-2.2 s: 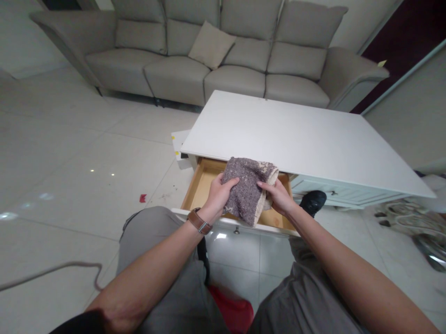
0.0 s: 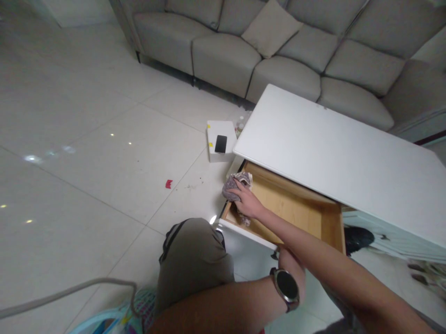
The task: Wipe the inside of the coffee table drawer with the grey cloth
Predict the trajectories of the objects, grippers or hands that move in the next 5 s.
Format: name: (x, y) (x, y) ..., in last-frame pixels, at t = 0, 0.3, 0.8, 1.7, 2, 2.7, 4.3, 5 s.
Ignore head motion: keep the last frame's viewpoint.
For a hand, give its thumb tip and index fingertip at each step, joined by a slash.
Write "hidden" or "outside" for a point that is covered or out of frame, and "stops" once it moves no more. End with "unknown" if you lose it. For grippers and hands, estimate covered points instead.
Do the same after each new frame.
grey patterned cloth: (237, 191) (244, 177) (239, 186) (258, 197) (266, 190) (250, 175) (263, 180) (307, 209)
right hand: (236, 201)/(227, 191) (233, 182)/(230, 175) (243, 194)/(232, 183) (257, 212)/(248, 194) (272, 193)/(273, 183) (253, 182)/(251, 165) (264, 187)/(256, 175) (305, 215)/(302, 205)

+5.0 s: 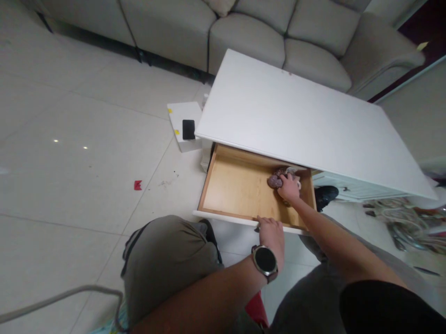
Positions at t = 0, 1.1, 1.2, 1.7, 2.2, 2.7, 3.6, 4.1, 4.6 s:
grey patterned cloth: (283, 180) (307, 204) (301, 212) (273, 188) (227, 169) (286, 187) (249, 192) (227, 192) (270, 189)
right hand: (281, 186)/(279, 177) (296, 215)/(296, 210) (298, 213)/(298, 209) (273, 201)/(266, 187) (221, 182)/(217, 170) (287, 194)/(281, 185) (247, 207)/(242, 191) (227, 202)/(219, 201) (267, 196)/(260, 189)

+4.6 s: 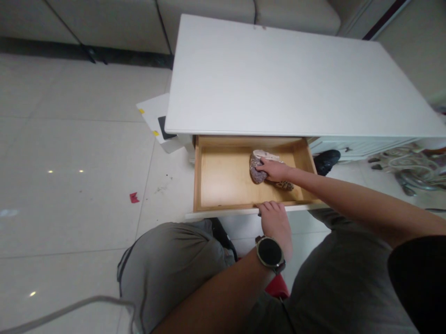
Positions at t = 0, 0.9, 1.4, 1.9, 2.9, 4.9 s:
grey patterned cloth: (267, 169) (222, 199) (256, 182) (287, 167) (223, 160) (218, 159)
right hand: (266, 177)/(257, 171) (219, 199)/(210, 207) unknown

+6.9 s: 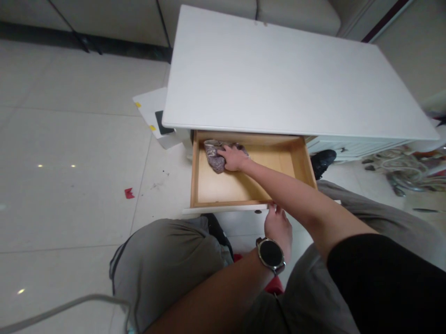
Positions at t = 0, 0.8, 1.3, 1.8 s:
grey patterned cloth: (222, 156) (280, 182) (243, 183) (223, 161)
left hand: (285, 222)/(286, 216) (290, 223)/(286, 219) (290, 223)/(286, 220) (285, 220)/(292, 209)
right hand: (225, 166)/(217, 155) (287, 193)/(280, 186) (246, 193)/(240, 183) (223, 173)/(217, 163)

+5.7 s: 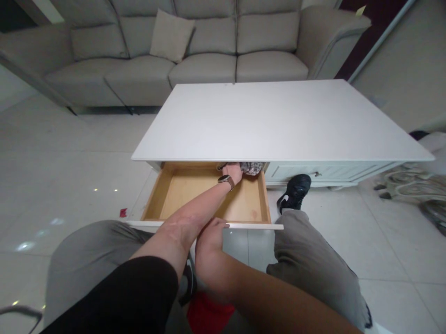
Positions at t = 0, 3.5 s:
grey patterned cloth: (248, 168) (268, 218)
left hand: (242, 170)/(238, 164) (266, 228)/(262, 227)
right hand: (201, 246)/(200, 229) (182, 309)/(181, 299)

